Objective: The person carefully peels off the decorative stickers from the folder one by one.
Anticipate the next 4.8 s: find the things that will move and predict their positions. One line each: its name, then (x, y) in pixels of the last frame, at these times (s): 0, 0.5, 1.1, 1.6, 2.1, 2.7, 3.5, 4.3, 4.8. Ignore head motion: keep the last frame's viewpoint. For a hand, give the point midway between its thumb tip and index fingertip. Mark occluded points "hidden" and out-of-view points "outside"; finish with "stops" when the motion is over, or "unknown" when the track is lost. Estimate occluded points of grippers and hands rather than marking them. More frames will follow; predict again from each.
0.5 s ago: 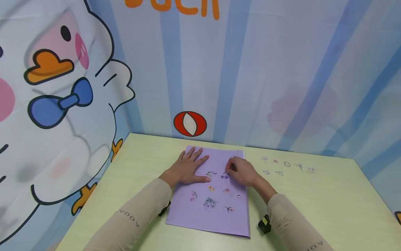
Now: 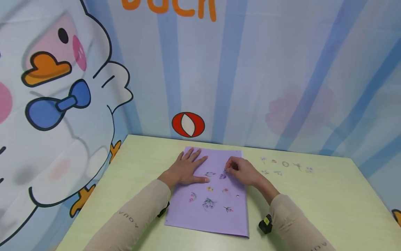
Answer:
purple flower sticker: (223, 175) (222, 174) (222, 174) (224, 170) (255, 162) (284, 163) (289, 173) stops
right hand: (224, 166) (224, 167) (225, 168) (227, 166) (254, 159) (281, 159) (285, 169) stops

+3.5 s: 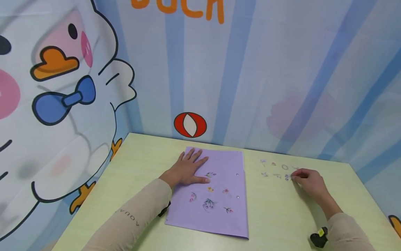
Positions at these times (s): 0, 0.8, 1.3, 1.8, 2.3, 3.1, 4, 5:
right hand: (285, 173) (286, 173) (286, 173) (286, 172) (285, 171) (237, 161) (212, 169) (211, 170)

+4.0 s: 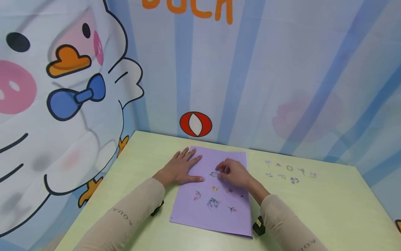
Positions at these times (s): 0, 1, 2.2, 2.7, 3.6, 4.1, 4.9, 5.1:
green leafy sprig sticker: (214, 174) (214, 174) (214, 174) (214, 173) (214, 170) (221, 165) (230, 164) (234, 163)
right hand: (216, 169) (215, 170) (216, 170) (217, 170) (217, 170) (222, 168) (230, 163) (233, 162)

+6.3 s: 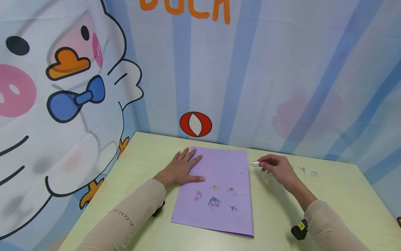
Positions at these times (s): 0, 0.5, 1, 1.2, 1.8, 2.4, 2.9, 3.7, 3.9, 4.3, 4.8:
green leafy sprig sticker: (255, 164) (271, 162) (293, 167) (302, 170) (308, 181) stops
right hand: (254, 159) (269, 158) (289, 162) (296, 165) (302, 174) (302, 174) (303, 174) (304, 174) (304, 173) (303, 172) (286, 165)

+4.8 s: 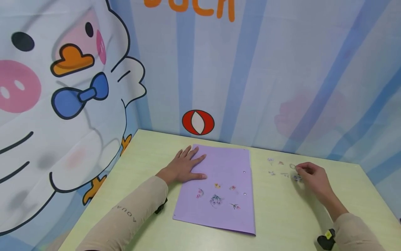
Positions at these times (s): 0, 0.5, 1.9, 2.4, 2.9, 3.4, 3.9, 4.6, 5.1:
right hand: (288, 164) (264, 163) (225, 169) (217, 178) stops

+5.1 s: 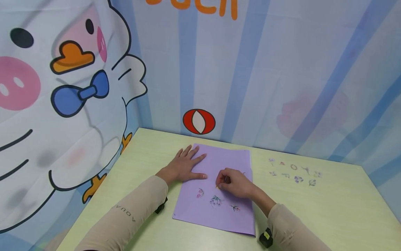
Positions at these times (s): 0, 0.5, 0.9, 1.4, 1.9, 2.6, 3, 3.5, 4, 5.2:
small yellow flower sticker: (217, 186) (219, 186) (219, 184) (219, 184) (218, 184) (228, 174) (249, 166) (273, 163) (301, 166) (324, 182)
right hand: (217, 180) (218, 180) (220, 178) (219, 178) (219, 178) (227, 170) (247, 163) (268, 159) (294, 162) (318, 177)

